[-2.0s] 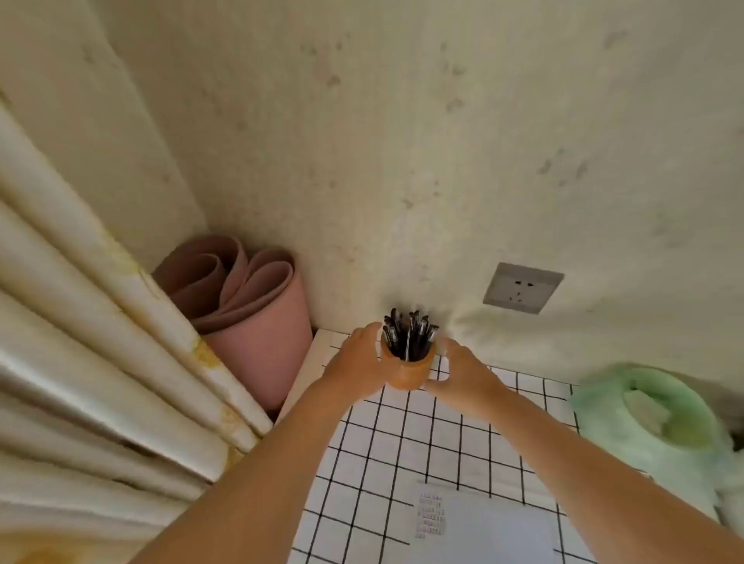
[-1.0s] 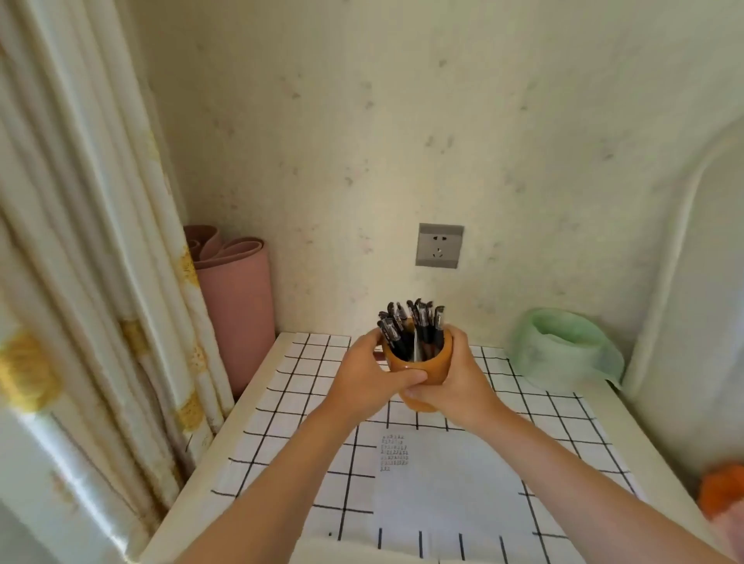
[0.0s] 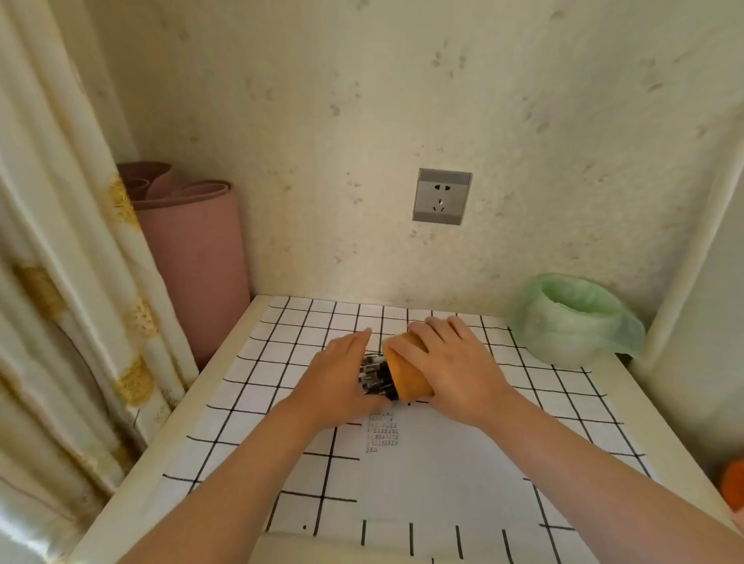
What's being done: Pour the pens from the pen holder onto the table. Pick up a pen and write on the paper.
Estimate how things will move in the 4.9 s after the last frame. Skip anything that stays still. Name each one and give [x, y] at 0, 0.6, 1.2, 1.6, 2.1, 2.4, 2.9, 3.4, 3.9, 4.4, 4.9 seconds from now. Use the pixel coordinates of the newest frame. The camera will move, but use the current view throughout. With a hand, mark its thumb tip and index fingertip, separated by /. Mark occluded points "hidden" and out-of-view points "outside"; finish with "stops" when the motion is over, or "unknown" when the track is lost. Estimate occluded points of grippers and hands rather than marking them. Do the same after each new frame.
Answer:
orange pen holder: [408, 367] [472, 358] [478, 349] [421, 326] [348, 308] [346, 308] [338, 294] stops
bunch of gel pens: [377, 377] [411, 389] [420, 401] [402, 403] [402, 403] [402, 403] [402, 403] [402, 403] [405, 401] [393, 378] [357, 375]
left hand: [395, 401]/[371, 324] [395, 407]/[392, 361] [424, 389]/[416, 343] [398, 331]/[389, 302] [335, 309]/[328, 282] [334, 312]/[315, 282] [335, 303]/[318, 272] [345, 315]/[344, 300] [409, 443]/[399, 361] [401, 399]/[393, 353] [358, 390]/[355, 346]
right hand: [426, 393]/[393, 342] [512, 378]/[463, 333] [483, 384]/[476, 313] [404, 353]/[432, 285] [335, 329]/[357, 279] [331, 323]/[368, 279] [322, 307]/[356, 269] [383, 328]/[379, 315] [427, 433]/[407, 356] [409, 396]/[396, 341] [367, 414]/[380, 352]

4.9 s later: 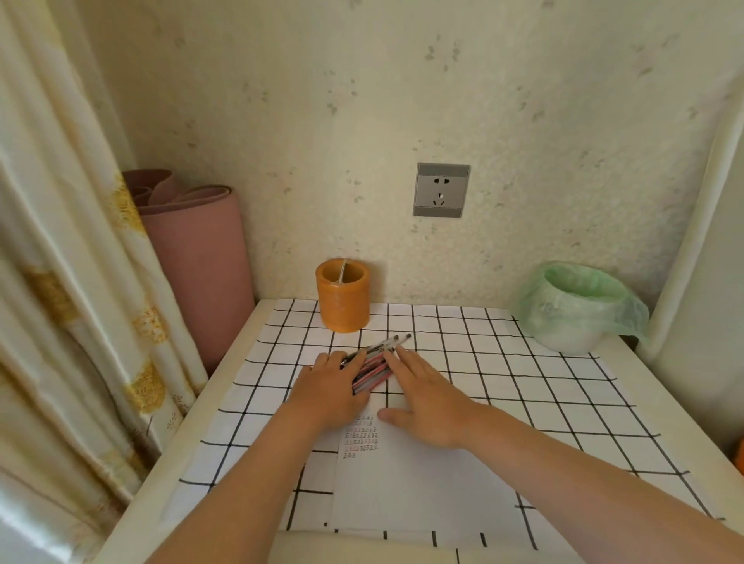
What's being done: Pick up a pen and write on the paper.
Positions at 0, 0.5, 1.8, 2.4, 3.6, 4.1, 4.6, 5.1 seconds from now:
bunch of gel pens: [367, 370] [326, 387] [288, 416] [285, 432] stops
white sheet of paper: [421, 467] [433, 442] [453, 459] [453, 459] [453, 459] [453, 459] [453, 459] [447, 454]
black gel pen: hidden hidden [332, 384] [381, 363] [439, 399] [465, 423] [428, 391] [465, 386]
pen cap with black clip: hidden hidden [309, 396] [355, 372] [382, 395] [378, 400] [384, 386] hidden
left hand: [369, 386]/[363, 342] [332, 408]/[323, 360] [316, 413]/[309, 391] [339, 378]/[332, 331] [399, 408]/[392, 404] [383, 401]/[387, 405] [393, 387]/[404, 390] [401, 442]/[396, 405]
right hand: [380, 408]/[389, 346] [384, 432]/[365, 388] [369, 375]/[340, 368] [407, 359]/[392, 354] [398, 400]/[403, 403] [442, 399]/[423, 400] [437, 360]/[427, 340] [433, 375]/[412, 372]

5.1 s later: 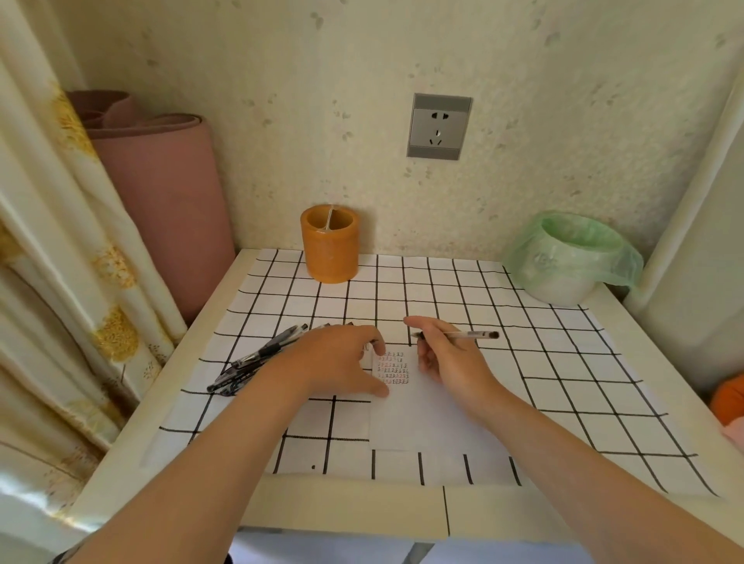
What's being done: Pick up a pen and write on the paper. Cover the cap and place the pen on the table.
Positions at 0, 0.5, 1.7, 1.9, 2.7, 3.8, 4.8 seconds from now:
white sheet of paper: [437, 400] [449, 392] stops
black gel pen: [457, 335] [459, 333] [448, 359] [446, 360] [447, 368] [446, 368] [438, 336]
left hand: [390, 390]/[385, 354] [401, 398]/[390, 335] [397, 389]/[389, 348] [397, 391]/[389, 349] [397, 391]/[388, 349] [397, 392]/[388, 349] [378, 326]/[385, 318]
right hand: [424, 324]/[403, 321] [429, 328]/[419, 325] [408, 373]/[420, 374] [407, 374]/[419, 376] [407, 378]/[418, 379] [406, 380]/[419, 379] [422, 341]/[417, 326]

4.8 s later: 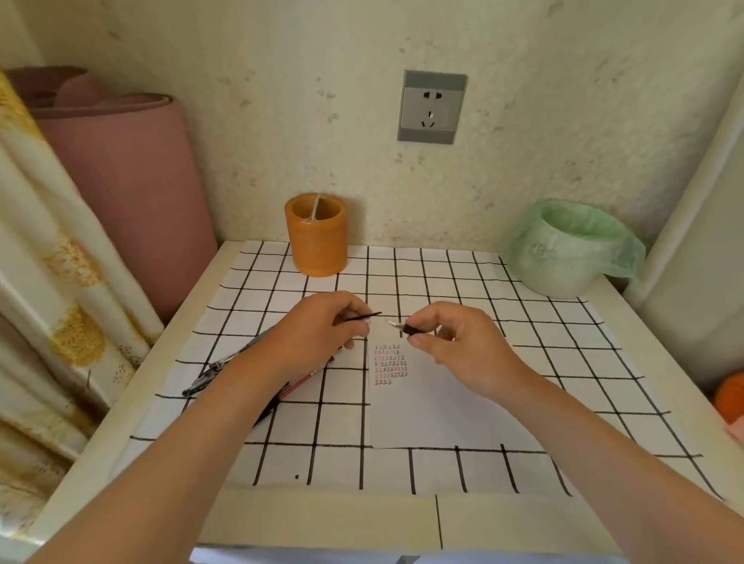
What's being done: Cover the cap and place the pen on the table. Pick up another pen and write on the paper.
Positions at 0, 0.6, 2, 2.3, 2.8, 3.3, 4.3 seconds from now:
black gel pen: [430, 334] [425, 342] [413, 349] [379, 328] [388, 287] [378, 282] [378, 282]
black gel pen: hidden hidden hidden hidden hidden [305, 334] [345, 323]
pen cap with black clip: [360, 316] [368, 327] [378, 342] [348, 308] [378, 269] [373, 263] [373, 263]
left hand: [367, 323]/[375, 315] [377, 332]/[386, 326] [378, 333]/[383, 339] [339, 293]/[343, 291] [316, 357]/[315, 343] [278, 339]/[280, 332] [281, 331]/[286, 318]
right hand: [414, 339]/[408, 323] [408, 345]/[399, 338] [385, 359]/[390, 347] [406, 342]/[395, 337] [404, 300]/[400, 284] [345, 303]/[336, 285] [393, 308]/[370, 304]

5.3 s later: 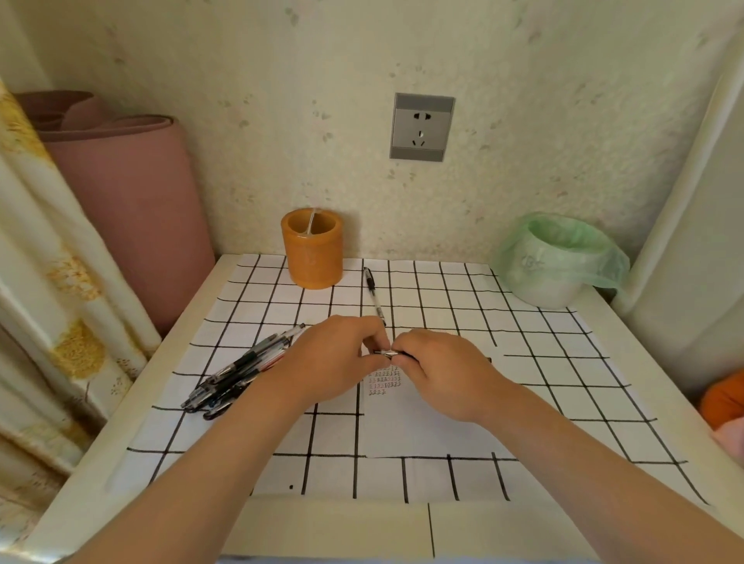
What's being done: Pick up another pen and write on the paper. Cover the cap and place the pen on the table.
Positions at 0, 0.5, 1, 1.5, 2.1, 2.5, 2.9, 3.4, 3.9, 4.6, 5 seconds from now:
black gel pen: [413, 356] [434, 358] [417, 375] [438, 359] [431, 378] [430, 383] [431, 379] [429, 383] [430, 383] [436, 343] [421, 353]
pen cap with black clip: [375, 352] [368, 355] [366, 389] [366, 392] [367, 393] [367, 391] [368, 393] [368, 393] [368, 393] [369, 357] [367, 351]
left hand: [393, 358]/[389, 352] [382, 364]/[377, 356] [356, 384]/[359, 380] [371, 396]/[380, 370] [377, 403]/[381, 366] [377, 403]/[381, 366] [377, 403]/[381, 366] [377, 403]/[381, 366] [377, 404]/[382, 367] [361, 354]/[366, 354] [363, 342]/[368, 344]
right hand: [396, 353]/[399, 362] [384, 355]/[388, 359] [417, 357]/[389, 336] [401, 379]/[400, 372] [397, 390]/[405, 389] [398, 393]/[408, 392] [398, 395]/[406, 394] [398, 397]/[405, 395] [399, 397]/[408, 393] [438, 318]/[420, 297] [401, 358]/[394, 349]

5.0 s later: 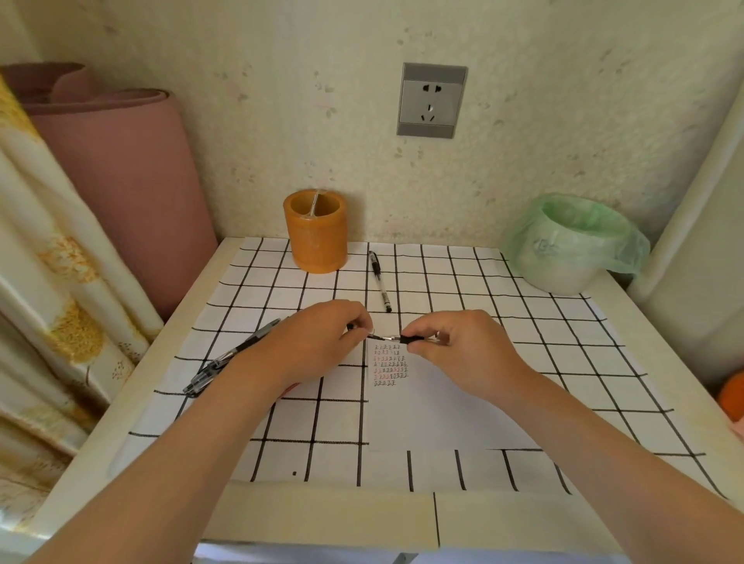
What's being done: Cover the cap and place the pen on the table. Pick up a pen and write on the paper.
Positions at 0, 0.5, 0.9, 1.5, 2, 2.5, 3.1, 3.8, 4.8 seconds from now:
black gel pen: [428, 340] [425, 349] [438, 357] [386, 318] [406, 284] [383, 285] stops
black gel pen: hidden hidden hidden hidden hidden hidden [296, 364] [302, 375] [394, 339]
pen cap with black clip: [372, 336] [387, 353] [398, 377] [346, 299] [392, 267] [383, 268] stops
left hand: [368, 328]/[373, 329] [394, 356]/[393, 358] [410, 362]/[398, 381] [353, 300]/[351, 288] [327, 347]/[317, 340] [285, 390]/[284, 369] [263, 388]/[280, 372] [280, 387]/[287, 374] [373, 333]/[378, 330]
right hand: [407, 344]/[399, 335] [398, 355]/[399, 354] [383, 378]/[437, 377] [409, 333]/[394, 317] [415, 290]/[419, 297] [377, 299]/[368, 295] [332, 351]/[323, 346] [326, 353]/[329, 343] [385, 338]/[387, 342]

